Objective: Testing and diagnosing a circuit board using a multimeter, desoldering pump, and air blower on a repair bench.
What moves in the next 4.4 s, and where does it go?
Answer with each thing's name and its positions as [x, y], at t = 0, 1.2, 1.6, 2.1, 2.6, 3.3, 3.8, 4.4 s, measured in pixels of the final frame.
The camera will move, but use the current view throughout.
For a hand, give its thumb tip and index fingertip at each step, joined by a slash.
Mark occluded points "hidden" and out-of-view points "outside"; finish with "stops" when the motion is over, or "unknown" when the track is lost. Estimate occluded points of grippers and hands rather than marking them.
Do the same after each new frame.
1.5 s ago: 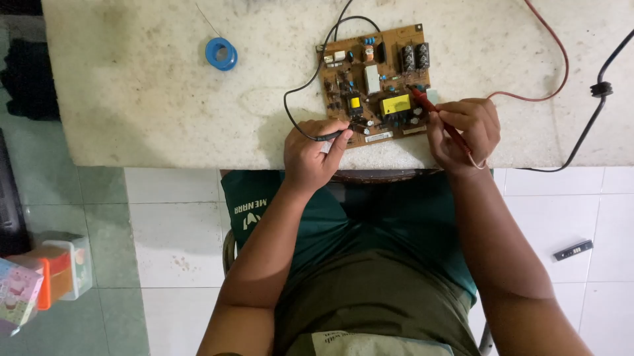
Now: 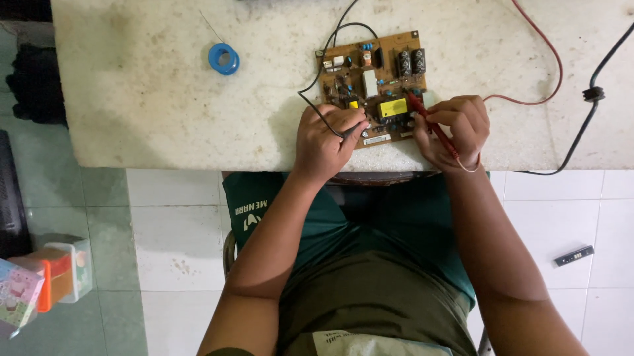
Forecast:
right hand: [419, 112]/[429, 121] [427, 115]/[427, 118] [424, 114]/[432, 113] [436, 121]/[438, 121] [431, 117]/[434, 117] stops

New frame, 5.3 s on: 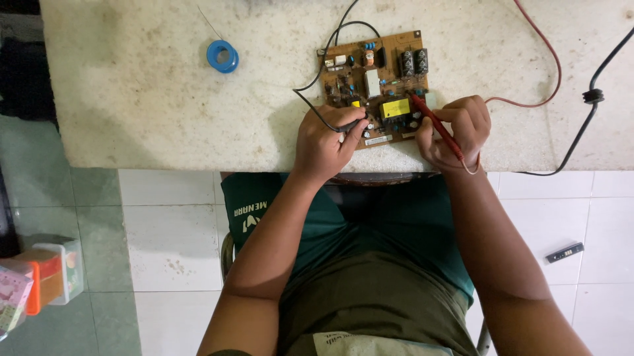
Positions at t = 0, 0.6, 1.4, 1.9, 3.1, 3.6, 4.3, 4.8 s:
red multimeter probe: [437, 125] [437, 125] [442, 122] [465, 112] stops
right hand: [430, 116]/[434, 117] [429, 116]/[434, 116] [432, 114]/[437, 113] [457, 103]/[461, 102] [452, 99]/[456, 103] stops

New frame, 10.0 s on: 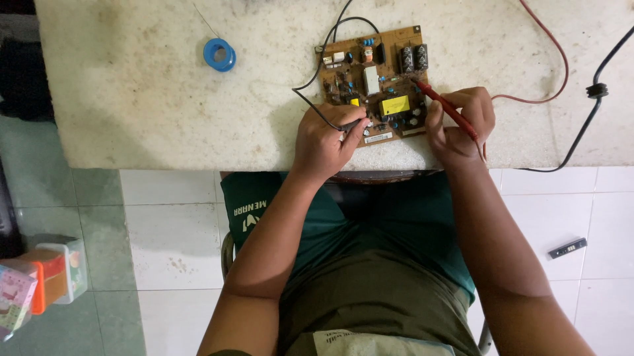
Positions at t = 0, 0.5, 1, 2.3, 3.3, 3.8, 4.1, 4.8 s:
black multimeter probe: [352, 124] [352, 124] [351, 124] [352, 124] [351, 124] [351, 126] [353, 109] [374, 81]
left hand: [366, 119]/[368, 114] [365, 119]/[368, 115] [367, 118]/[369, 114] [366, 119]/[368, 115] [366, 118]/[368, 115] [365, 118]/[368, 117] [373, 105]/[374, 95] [390, 80]/[386, 78]

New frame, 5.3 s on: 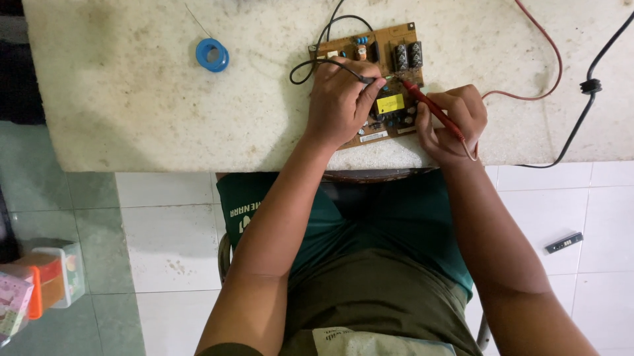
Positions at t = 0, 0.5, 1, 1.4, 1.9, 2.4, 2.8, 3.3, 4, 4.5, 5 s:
red multimeter probe: [434, 109] [435, 108] [435, 108] [436, 108] [436, 108] [435, 108] [447, 125] [460, 133] [433, 176] [425, 176] [424, 178]
black multimeter probe: [369, 80] [372, 74] [373, 60] stops
left hand: [382, 81]/[380, 77] [387, 78]/[382, 71] [386, 65]/[380, 64] [390, 68]/[382, 66] stops
right hand: [425, 100]/[429, 102] [425, 100]/[430, 101] [425, 99]/[431, 101] [426, 98]/[430, 100] [425, 99]/[429, 101] [425, 99]/[430, 103] [435, 111]/[440, 115] [452, 124]/[456, 126] [417, 168]/[422, 165] [411, 161]/[413, 164] [410, 160]/[412, 163]

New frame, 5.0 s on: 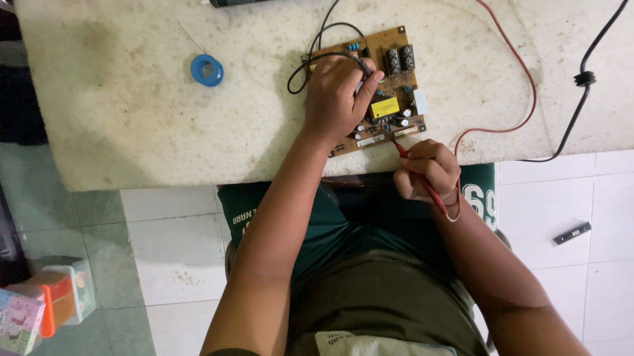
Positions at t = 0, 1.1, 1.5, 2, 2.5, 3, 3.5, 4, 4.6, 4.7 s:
red multimeter probe: [422, 179] [422, 177] [425, 176] [423, 176] [421, 175] [421, 175] [420, 175] [423, 179] [449, 170] [465, 157]
black multimeter probe: [366, 69] [374, 149] [374, 148] [375, 148] [374, 146] [374, 144] [371, 161] [381, 158] stops
left hand: [380, 75]/[374, 73] [391, 143]/[386, 139] [389, 141]/[387, 136] [391, 141]/[388, 136] [390, 143]/[388, 137] [388, 142]/[386, 134] [395, 148]/[395, 140] [403, 146]/[400, 141] [402, 143]/[402, 134] [401, 143]/[402, 133]
right hand: [407, 162]/[410, 165] [407, 157]/[407, 165] [409, 158]/[409, 164] [408, 156]/[406, 161] [407, 156]/[407, 163] [407, 158]/[406, 162] [407, 158]/[407, 163] [407, 158]/[406, 163] [433, 149]/[430, 162] [447, 143]/[451, 142]

